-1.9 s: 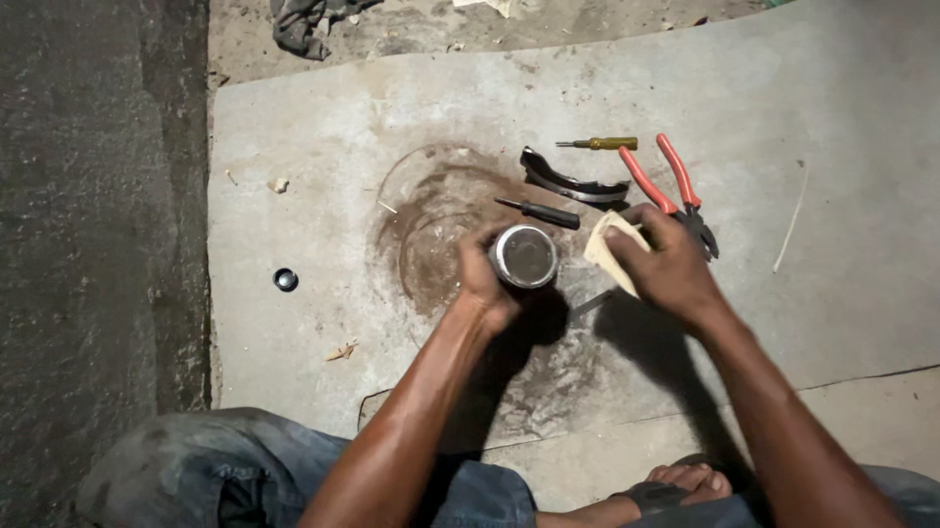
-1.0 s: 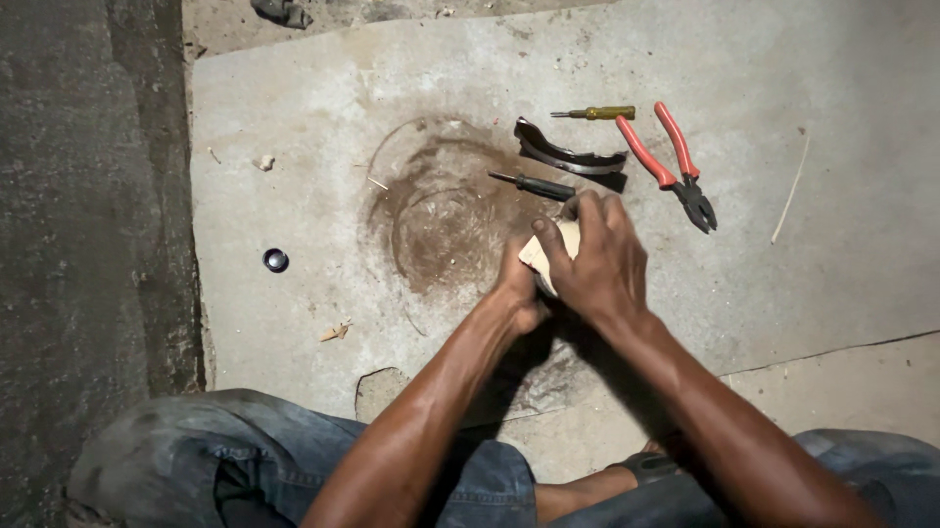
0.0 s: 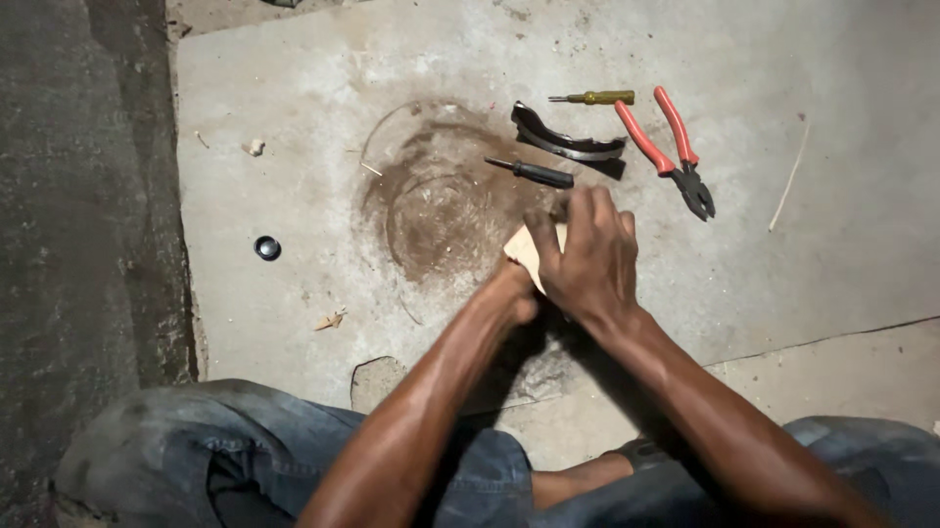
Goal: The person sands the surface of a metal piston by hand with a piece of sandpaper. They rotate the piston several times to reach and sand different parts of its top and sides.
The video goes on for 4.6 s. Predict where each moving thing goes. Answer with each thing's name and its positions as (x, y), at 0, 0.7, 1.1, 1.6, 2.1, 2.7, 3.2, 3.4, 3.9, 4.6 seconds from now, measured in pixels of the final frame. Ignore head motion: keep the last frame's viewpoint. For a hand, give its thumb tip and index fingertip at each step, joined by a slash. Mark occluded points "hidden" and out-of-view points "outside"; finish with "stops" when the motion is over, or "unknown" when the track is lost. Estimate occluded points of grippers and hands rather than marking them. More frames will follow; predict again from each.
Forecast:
silver metal piston: (539, 236) (536, 235) (540, 234) (539, 235) hidden hidden (551, 227) (542, 234) (540, 243) (559, 245)
red sandpaper with cream backing: (532, 249) (537, 266) (524, 262) (527, 274) (517, 270) (521, 280) (624, 208) (599, 242) (560, 258) (591, 218)
left hand: (545, 212)/(568, 222) (546, 212)/(566, 220) (546, 211)/(564, 218) (541, 217)/(567, 226) (542, 216)/(567, 225) (529, 209)/(559, 215) (528, 194)/(561, 187) (526, 202)/(546, 192) (536, 208)/(552, 205) (527, 205)/(560, 205)
right hand: (531, 218)/(559, 213) (526, 228)/(556, 220) (517, 229)/(552, 225) (516, 237)/(551, 222) (515, 241)/(551, 226) (510, 246)/(537, 235) (633, 181)/(625, 188) (611, 194)/(600, 209) (588, 198)/(605, 205) (602, 189)/(617, 197)

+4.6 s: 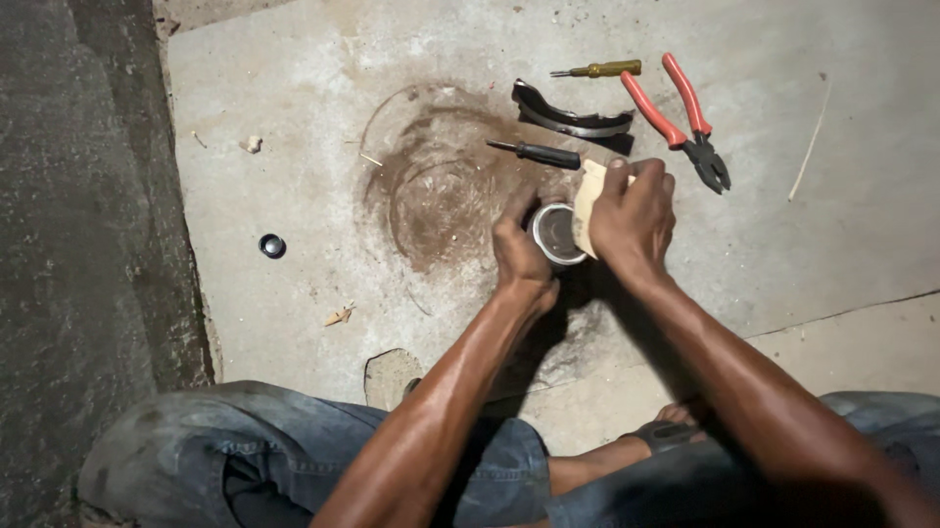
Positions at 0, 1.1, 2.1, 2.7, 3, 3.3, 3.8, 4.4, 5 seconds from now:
silver metal piston: (558, 233) (548, 230) (549, 228) (556, 226) (543, 219) (534, 222) (527, 214) (539, 218) (523, 212)
red sandpaper with cream backing: (590, 204) (570, 227) (577, 215) (633, 188) (613, 196) (560, 223) (550, 214) (562, 224) (574, 236)
left hand: (524, 193)/(559, 191) (528, 183)/(560, 183) (519, 178)/(558, 184) (527, 158)/(564, 173) (510, 167)/(547, 186) (512, 176)/(544, 176) (510, 179)/(538, 177) (517, 192)/(528, 193) (546, 185)/(533, 191)
right hand: (601, 174)/(617, 181) (578, 177)/(600, 174) (575, 176)/(597, 172) (651, 127)/(674, 134) (624, 144)/(625, 142) (559, 193)/(564, 172) (535, 232)/(535, 174) (554, 210)/(565, 162) (574, 203)/(562, 166)

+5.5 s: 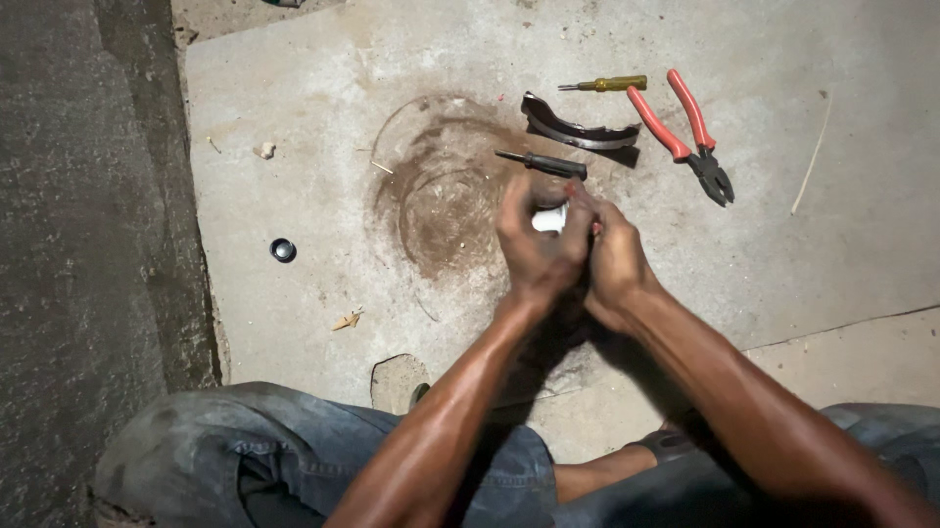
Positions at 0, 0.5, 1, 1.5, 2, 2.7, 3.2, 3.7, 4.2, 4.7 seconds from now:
silver metal piston: (549, 220) (554, 220) (555, 223) (558, 226) (540, 226) (569, 234) (561, 229) (574, 239) stops
red sandpaper with cream backing: (595, 227) (603, 235) hidden hidden hidden (639, 203) (575, 269) (590, 262) (597, 256) (587, 250)
left hand: (572, 192)/(556, 203) (573, 192)/(557, 197) (580, 199)/(564, 203) (581, 206)/(564, 208) (564, 203)/(554, 203) (551, 200)/(560, 197) (539, 193)/(540, 201) (544, 200)/(557, 212) (536, 197)/(558, 202) (528, 198)/(555, 202)
right hand: (594, 219)/(562, 199) (596, 217)/(551, 217) (605, 217)/(566, 198) (599, 213)/(562, 197) (579, 203)/(560, 184) (649, 167)/(621, 165) (596, 173)/(593, 204) (615, 179)/(605, 189) (637, 178)/(630, 184) (627, 176)/(631, 171)

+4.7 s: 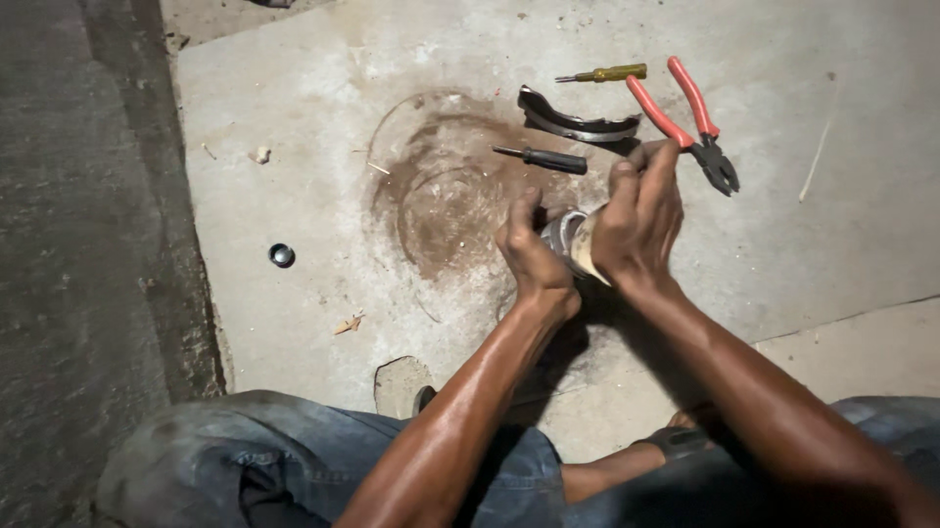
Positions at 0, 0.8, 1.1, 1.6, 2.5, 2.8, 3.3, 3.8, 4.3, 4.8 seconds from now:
silver metal piston: (567, 239) (553, 223) (504, 205) (507, 208) (525, 215) (522, 210) (537, 213) (552, 231) stops
red sandpaper with cream backing: (586, 246) (493, 294) (537, 299) (696, 168) (619, 198) (540, 207) (549, 195) hidden hidden hidden
left hand: (526, 195)/(554, 199) (504, 167)/(526, 178) (447, 163)/(466, 165) (453, 166)/(472, 169) (479, 169)/(490, 170) (505, 183)/(514, 174) (519, 180)/(529, 182) (525, 178)/(522, 171) (530, 164)/(536, 158) (518, 177)/(553, 203)
right hand: (626, 171)/(630, 166) (556, 219)/(553, 204) (533, 315)/(540, 277) (692, 139)/(652, 158) (660, 141)/(592, 169) (531, 218)/(537, 175) (550, 207)/(554, 166) (562, 199)/(556, 164) (562, 199)/(565, 159) (566, 192)/(554, 157)

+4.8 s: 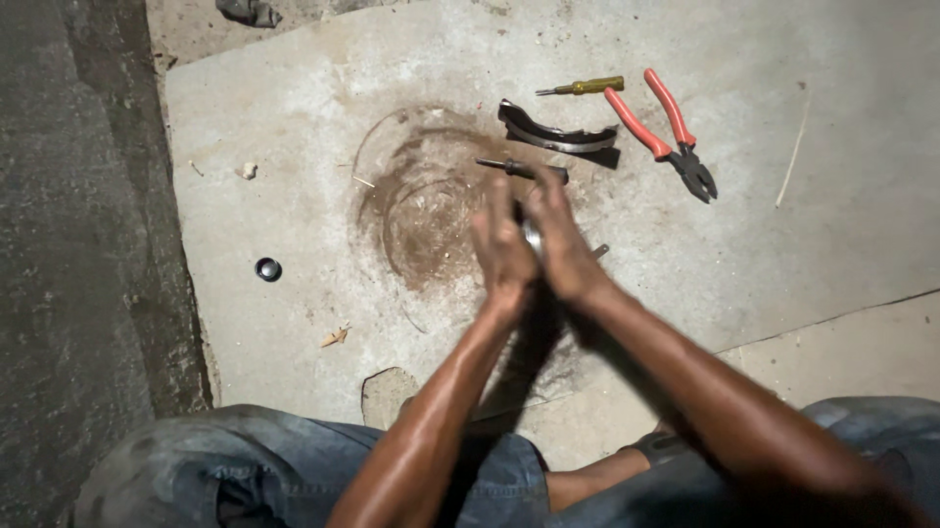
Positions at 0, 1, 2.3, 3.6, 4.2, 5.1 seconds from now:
silver metal piston: (530, 233) hidden (532, 246) (546, 256) (532, 251) (536, 236)
red sandpaper with cream backing: hidden hidden (547, 190) (570, 184) (546, 203) (569, 203)
left hand: (496, 185)/(532, 209) (494, 180)/(495, 172) (493, 174)/(498, 152) (507, 182)/(537, 190) (492, 182)/(553, 193) (525, 193)/(555, 198)
right hand: (541, 199)/(531, 164) (528, 205)/(526, 178) (525, 213)/(540, 163) (534, 196)/(564, 160) (504, 233)/(542, 177) (555, 184)/(590, 188)

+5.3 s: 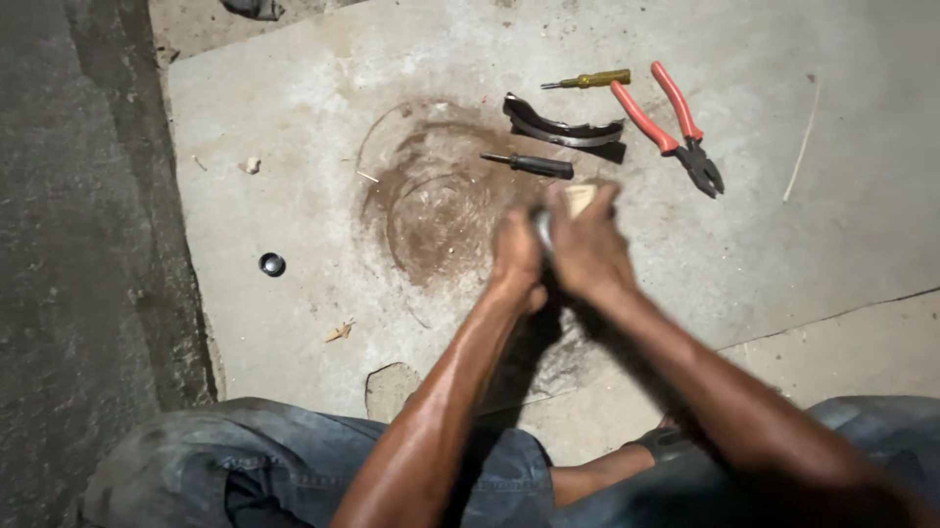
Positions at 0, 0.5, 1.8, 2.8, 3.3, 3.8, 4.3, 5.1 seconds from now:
silver metal piston: (543, 229) (555, 232) (544, 229) (547, 215) (547, 238) (515, 218) hidden hidden
red sandpaper with cream backing: (577, 201) (601, 186) (568, 207) (552, 176) hidden hidden hidden (527, 223)
left hand: (526, 193)/(552, 194) (533, 183)/(555, 188) (520, 191)/(552, 187) (524, 174)/(556, 187) (522, 208)/(546, 202) (500, 206)/(511, 198) (497, 198)/(517, 193) (526, 184)/(555, 198)
right hand: (559, 175)/(606, 174) (584, 160)/(608, 172) (581, 167)/(611, 168) (557, 186)/(554, 170) (555, 204)/(555, 173) (547, 213)/(546, 171) (519, 220)/(532, 158) (508, 241)/(516, 167)

